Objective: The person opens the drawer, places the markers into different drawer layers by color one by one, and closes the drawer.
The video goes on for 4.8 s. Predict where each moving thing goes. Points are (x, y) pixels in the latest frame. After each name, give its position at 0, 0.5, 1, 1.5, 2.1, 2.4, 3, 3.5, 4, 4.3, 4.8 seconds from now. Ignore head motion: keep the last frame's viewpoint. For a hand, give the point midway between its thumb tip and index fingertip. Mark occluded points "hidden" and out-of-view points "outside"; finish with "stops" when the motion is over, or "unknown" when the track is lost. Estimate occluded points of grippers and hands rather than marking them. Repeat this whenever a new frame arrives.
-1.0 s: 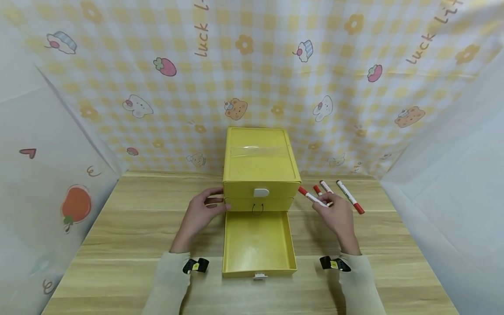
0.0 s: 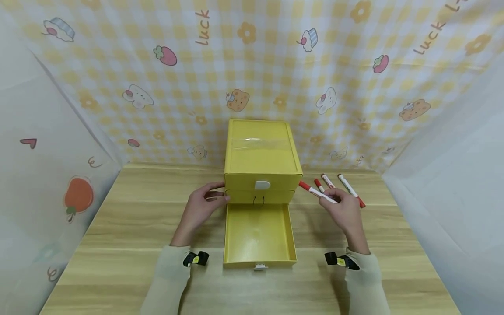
white marker with red cap: (318, 193) (327, 195) (331, 202) (315, 210) (284, 212) (273, 216) (263, 223) (257, 226) (249, 232) (246, 241) (245, 242)
right hand: (322, 198) (329, 201) (335, 208) (320, 216) (286, 218) (278, 222) (264, 228) (261, 231) (259, 244) (259, 245) (276, 219)

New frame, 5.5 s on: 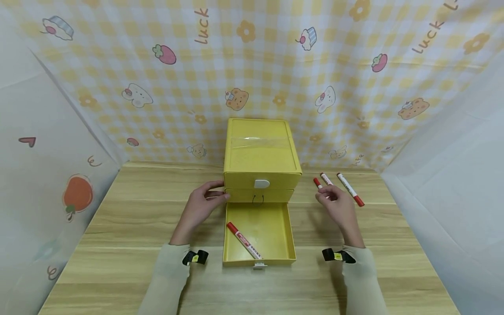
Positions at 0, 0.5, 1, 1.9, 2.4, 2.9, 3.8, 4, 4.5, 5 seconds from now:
white marker with red cap: (322, 190) (322, 190) (322, 190) (323, 193) (323, 194) (324, 193) (327, 188) (327, 186) (328, 183) (330, 181)
right hand: (316, 194) (328, 199) (332, 203) (329, 206) (330, 207) (332, 204) (335, 198) (335, 196) (338, 191) (342, 189)

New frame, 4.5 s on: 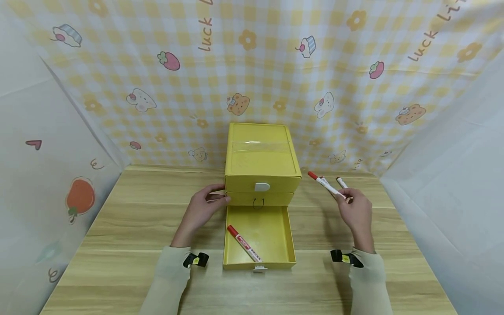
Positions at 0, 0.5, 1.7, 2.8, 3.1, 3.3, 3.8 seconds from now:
white marker with red cap: (328, 186) (330, 184) (321, 190) (275, 206) (267, 212) (264, 216) (262, 224)
right hand: (337, 195) (341, 193) (332, 200) (287, 213) (279, 218) (275, 222) (270, 228)

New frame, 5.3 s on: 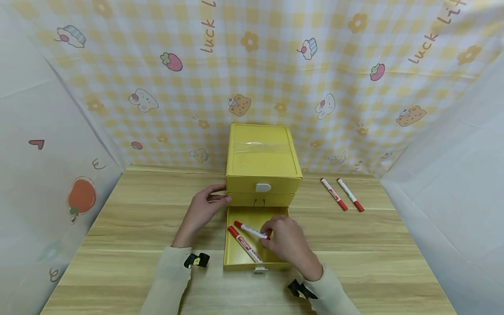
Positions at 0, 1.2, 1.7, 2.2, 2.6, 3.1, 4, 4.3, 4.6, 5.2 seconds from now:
white marker with red cap: (252, 231) (249, 241) stops
right hand: (259, 239) (298, 208) (325, 198) (341, 200) (343, 203) (343, 206) (342, 209) (342, 208) (343, 204) (342, 198)

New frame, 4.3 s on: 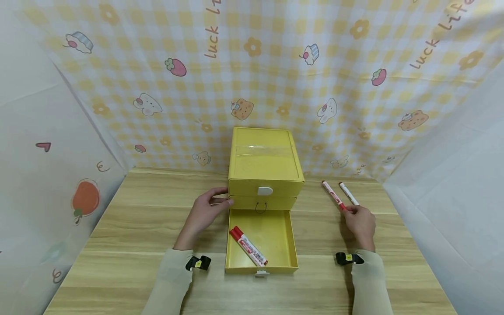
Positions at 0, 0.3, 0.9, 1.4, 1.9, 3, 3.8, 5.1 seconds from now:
white marker with red cap and red label: (335, 197) (334, 194) (331, 190) (329, 187) (333, 187) (282, 208) (264, 221) (255, 243)
right hand: (344, 212) (346, 208) (344, 202) (344, 198) (347, 199) (301, 218) (280, 227) (275, 233)

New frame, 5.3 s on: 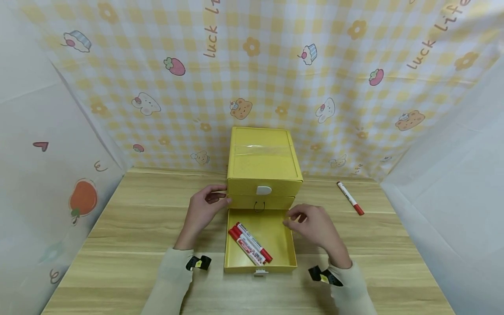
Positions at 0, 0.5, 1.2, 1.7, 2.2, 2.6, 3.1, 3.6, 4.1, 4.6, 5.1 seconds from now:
white marker with red cap: (350, 198) (350, 198) (350, 198) (350, 198) (350, 198) (349, 198) (348, 199) (348, 199) (342, 195) stops
right hand: (285, 221) (314, 199) (340, 199) (358, 201) (356, 205) (355, 207) (355, 211) (353, 211) (351, 206) (350, 200) (352, 198)

